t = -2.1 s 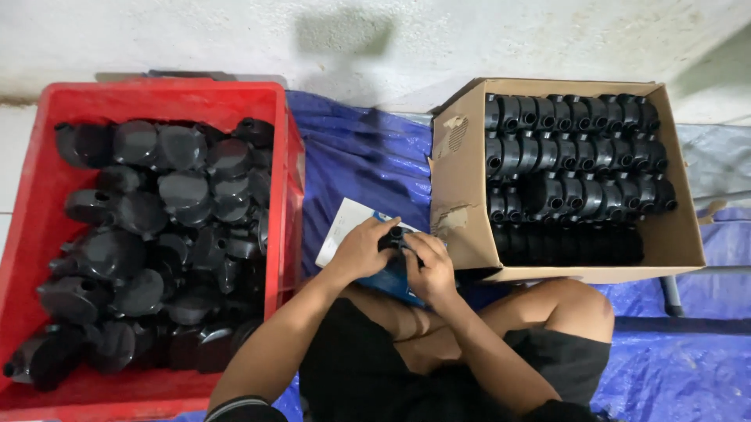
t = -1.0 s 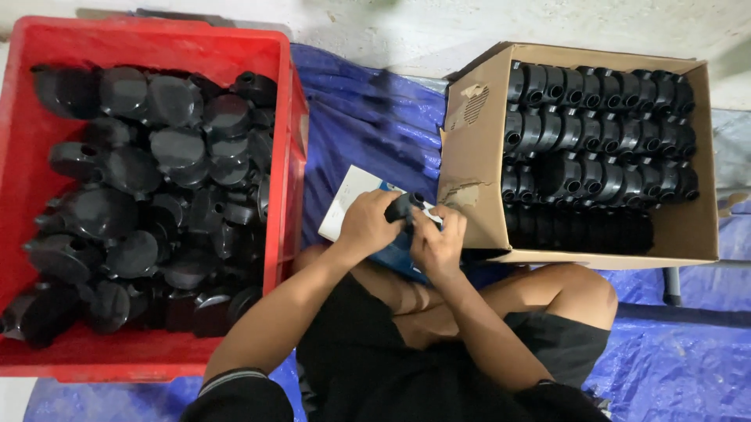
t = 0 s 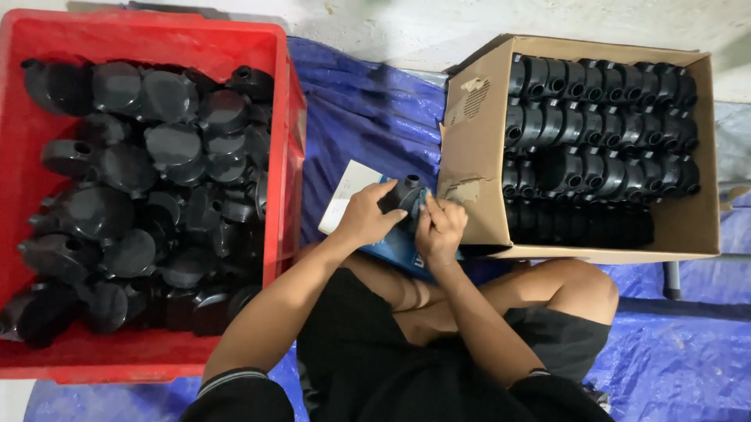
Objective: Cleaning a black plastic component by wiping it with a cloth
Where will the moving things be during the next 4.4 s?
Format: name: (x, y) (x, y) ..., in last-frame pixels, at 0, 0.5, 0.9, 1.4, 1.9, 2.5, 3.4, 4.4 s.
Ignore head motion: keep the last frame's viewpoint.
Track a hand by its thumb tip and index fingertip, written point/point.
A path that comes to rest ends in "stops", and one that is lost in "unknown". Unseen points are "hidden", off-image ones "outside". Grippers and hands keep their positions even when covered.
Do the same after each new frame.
black plastic component: (402, 198) (399, 211) (402, 213) (395, 215) (398, 217) stops
dark teal cloth: (424, 205) (413, 202) (415, 222) (406, 203) (415, 207) (427, 235) (422, 218) (417, 208)
left hand: (403, 209)/(395, 180) (392, 212)/(388, 187) (388, 229)/(398, 186) (388, 235)/(393, 177) (388, 239)/(400, 189) (389, 244)/(395, 192) (388, 246)/(406, 192) (393, 247)/(408, 192)
right hand: (425, 204)/(426, 193) (416, 207)/(414, 198) (405, 240)/(410, 220) (414, 210)/(406, 197) (413, 212)/(413, 200) (424, 231)/(426, 222) (419, 226)/(417, 215) (416, 208)/(416, 198)

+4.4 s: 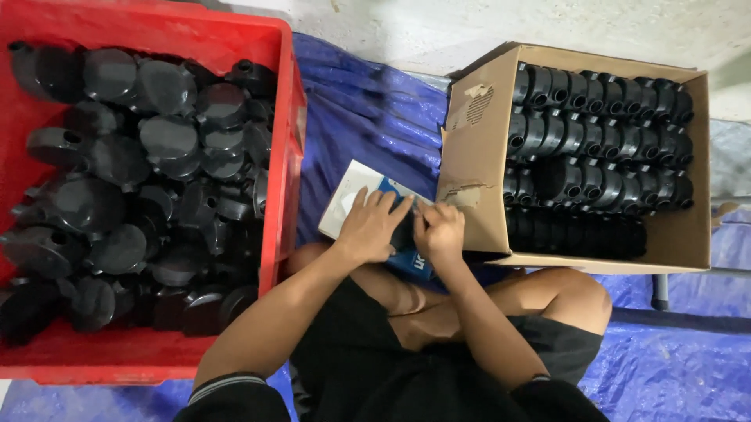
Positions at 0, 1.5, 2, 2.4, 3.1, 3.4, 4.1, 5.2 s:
dark teal cloth: (418, 213) (440, 243) (444, 238) (442, 242) (442, 243) (443, 240) (441, 237) (448, 241)
left hand: (394, 252)/(411, 197) (381, 242)/(406, 204) (378, 243)/(400, 201) (381, 243)/(399, 205) (389, 250)/(404, 205) (385, 245)/(401, 201) (392, 245)/(396, 196) (385, 236)/(401, 194)
right hand: (417, 213)/(417, 203) (389, 268)/(408, 226) (386, 268)/(409, 206) (385, 277)/(413, 225) (385, 272)/(410, 219) (391, 262)/(411, 211) (380, 277)/(407, 215) (377, 250)/(411, 205)

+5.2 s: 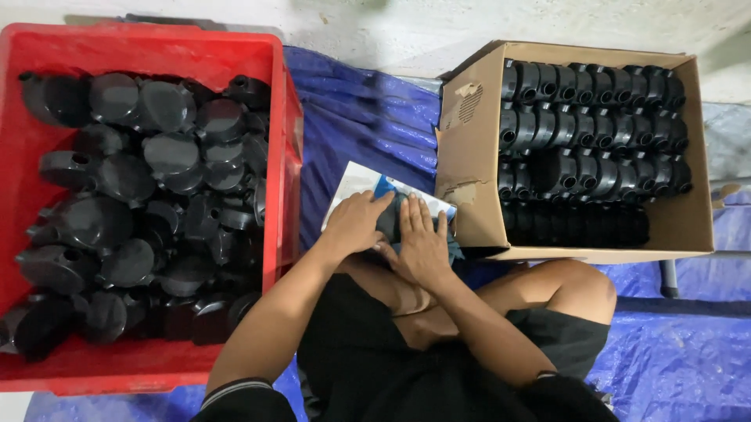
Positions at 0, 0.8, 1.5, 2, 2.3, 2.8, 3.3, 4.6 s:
right hand: (374, 248)/(405, 202) (377, 264)/(406, 214) (377, 269)/(409, 224) (378, 260)/(407, 215) (377, 256)/(406, 213) (384, 267)/(413, 225) (387, 259)/(412, 218) (383, 268)/(410, 221)

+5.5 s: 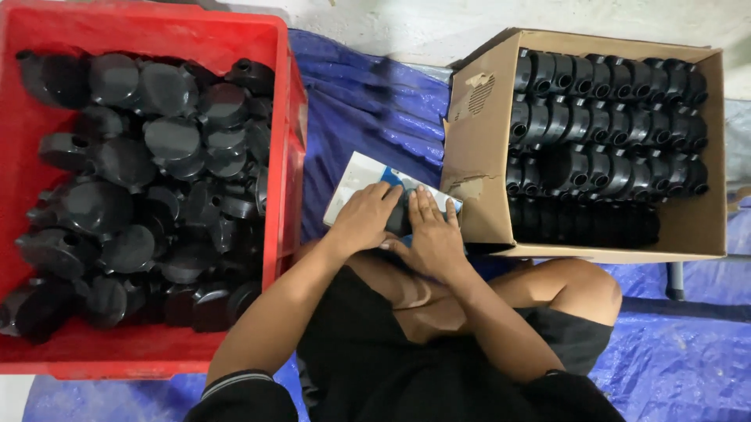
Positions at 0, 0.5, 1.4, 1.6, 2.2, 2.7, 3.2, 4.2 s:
dark teal cloth: (446, 224) (443, 227) (444, 223) (439, 228) (438, 230) (438, 231) (443, 230) (443, 240)
right hand: (382, 249)/(413, 196) (386, 263)/(415, 215) (392, 253)/(410, 197) (391, 282)/(407, 223) (404, 258)/(402, 221) (385, 280)/(400, 223) (377, 268)/(410, 216) (385, 282)/(405, 233)

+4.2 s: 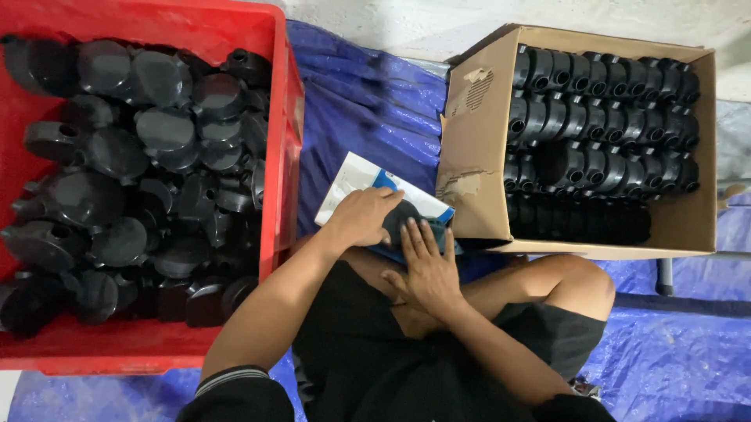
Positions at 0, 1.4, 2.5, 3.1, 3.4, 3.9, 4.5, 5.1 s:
dark teal cloth: (440, 236) (447, 227) (446, 225) stops
right hand: (382, 277)/(402, 228) (391, 252)/(416, 208) (387, 255)/(413, 214) (386, 265)/(415, 225) (393, 229)/(419, 195) (386, 246)/(414, 205) (380, 245)/(409, 198) (386, 246)/(413, 198)

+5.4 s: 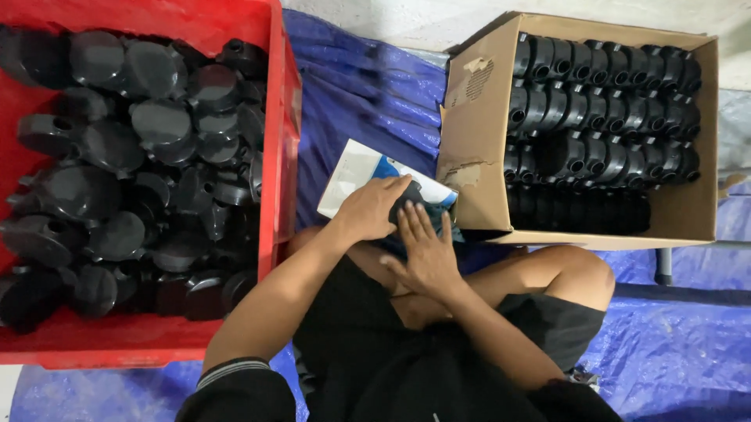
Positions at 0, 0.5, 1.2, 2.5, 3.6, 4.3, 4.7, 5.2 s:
dark teal cloth: (437, 217) (439, 215) (446, 216) (450, 209) (441, 208) (446, 219) stops
right hand: (380, 262)/(400, 212) (378, 264)/(403, 206) (384, 247)/(417, 193) (389, 240)/(419, 186) (378, 248)/(399, 187) (394, 272)/(404, 213) (386, 275)/(393, 213) (381, 268)/(395, 209)

